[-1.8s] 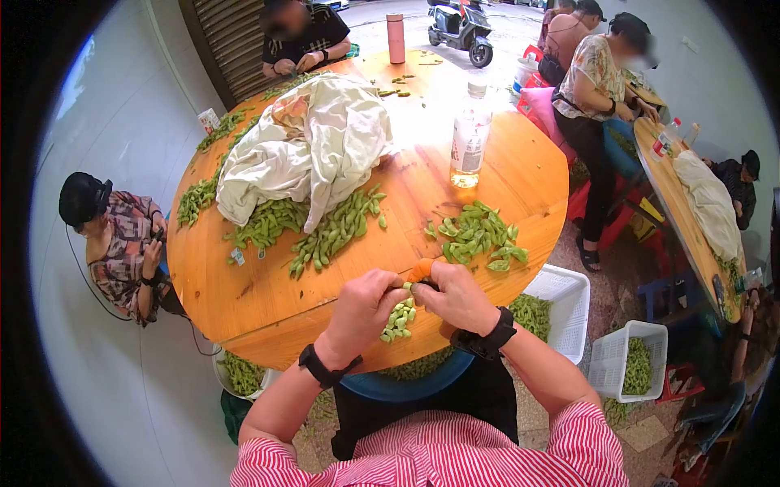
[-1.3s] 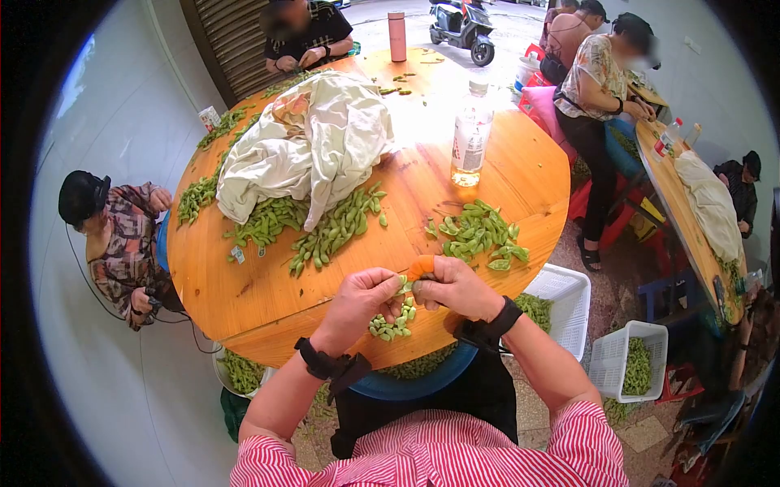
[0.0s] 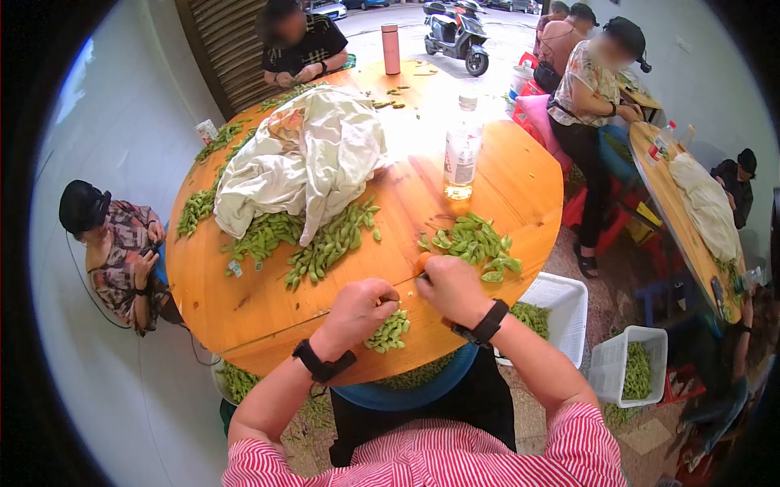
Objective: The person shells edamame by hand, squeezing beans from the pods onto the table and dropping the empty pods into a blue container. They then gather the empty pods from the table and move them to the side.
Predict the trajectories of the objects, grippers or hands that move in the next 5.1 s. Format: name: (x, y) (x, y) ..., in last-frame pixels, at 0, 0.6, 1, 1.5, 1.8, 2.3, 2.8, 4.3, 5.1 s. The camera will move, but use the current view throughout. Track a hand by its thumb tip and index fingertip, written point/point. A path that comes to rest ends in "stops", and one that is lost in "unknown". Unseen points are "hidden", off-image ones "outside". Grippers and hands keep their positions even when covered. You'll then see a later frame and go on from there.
green edamame pod: hidden hidden (409, 289) (407, 302) (405, 309) (402, 311) (396, 297) hidden hidden
left hand: (396, 298)/(393, 297) (381, 239)/(372, 234) (402, 290)/(403, 291) (405, 306)/(405, 303) (396, 306)/(393, 298) (398, 312)/(394, 307) (389, 287)/(396, 300) (326, 257)/(319, 251) (385, 307)/(383, 298)
right hand: (415, 281)/(426, 279) (460, 266)/(462, 256) (423, 288)/(420, 277) (418, 306)/(426, 300) (415, 309)/(422, 305) (410, 311)/(412, 306) (405, 300)/(409, 292) (413, 291)/(406, 281) (403, 297)/(408, 294)

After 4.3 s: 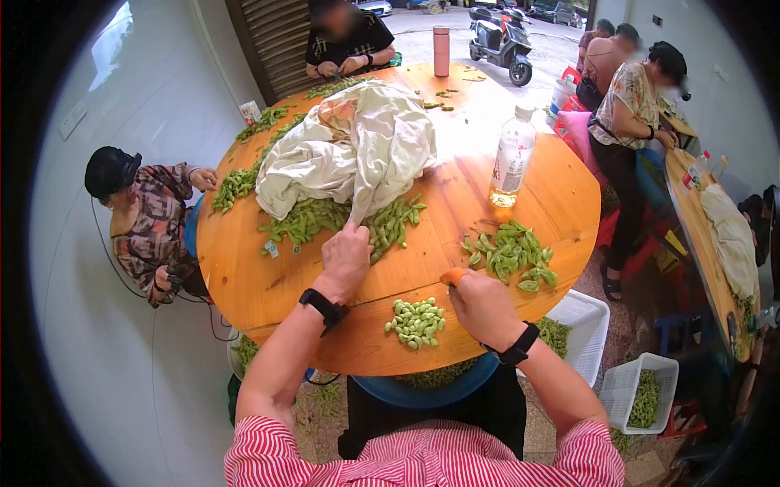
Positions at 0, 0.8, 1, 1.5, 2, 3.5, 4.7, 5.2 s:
green edamame pod: hidden (433, 295) (433, 294) (439, 295) (440, 290) (453, 296) (436, 300) (430, 297)
left hand: (368, 248)/(363, 241) (426, 303)/(425, 295) (429, 302)/(425, 291) (431, 301)/(429, 288) (432, 285)/(434, 284) (449, 303)/(445, 300) (428, 295)/(429, 293) (421, 291)/(429, 293)
right hand: (455, 290)/(450, 280) (445, 295)/(450, 293) (446, 295)/(453, 293) (449, 296)/(453, 293) (447, 290)/(443, 286) (461, 300)/(456, 292) (442, 304)/(441, 289) (431, 300)/(436, 290)

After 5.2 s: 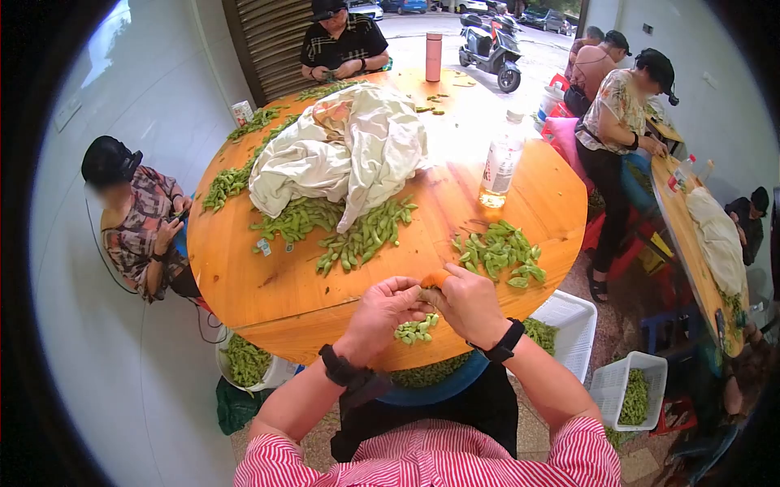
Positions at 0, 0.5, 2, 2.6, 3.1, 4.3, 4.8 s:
left hand: (415, 286)/(423, 288) (405, 300)/(401, 299) (414, 281)/(410, 277) (412, 291)/(406, 291) (418, 300)/(413, 292) (414, 284)/(420, 294) (418, 292)/(422, 283)
right hand: (425, 294)/(429, 284) (459, 270)/(466, 270) (433, 278)/(430, 269) (425, 288)/(422, 281) (432, 288)/(427, 285) (423, 286)/(421, 284) (429, 286)/(439, 284)

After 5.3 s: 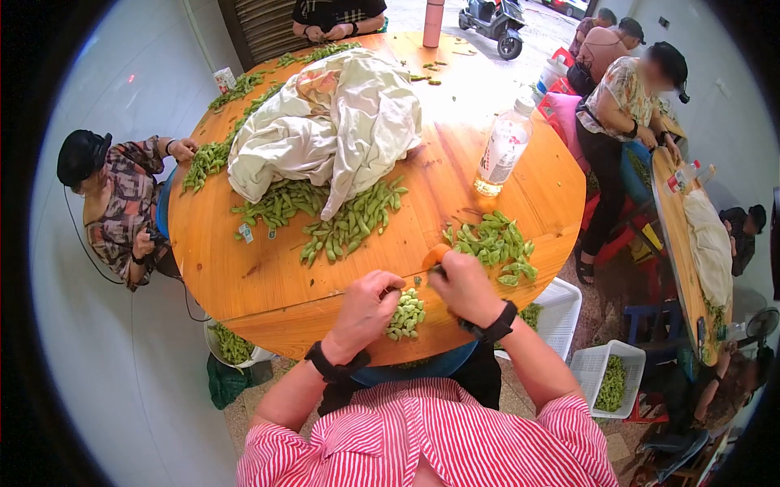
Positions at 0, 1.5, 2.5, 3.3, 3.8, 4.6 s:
left hand: (396, 291)/(400, 282) (404, 282)/(403, 276) (399, 286)/(402, 290) (401, 280)/(407, 291) (402, 277)/(405, 287) (402, 266)/(402, 279)
right hand: (433, 271)/(439, 267) (424, 274)/(421, 267) (420, 284)/(412, 283) (419, 281)/(413, 283) (412, 279)/(413, 275) (408, 284)/(417, 275)

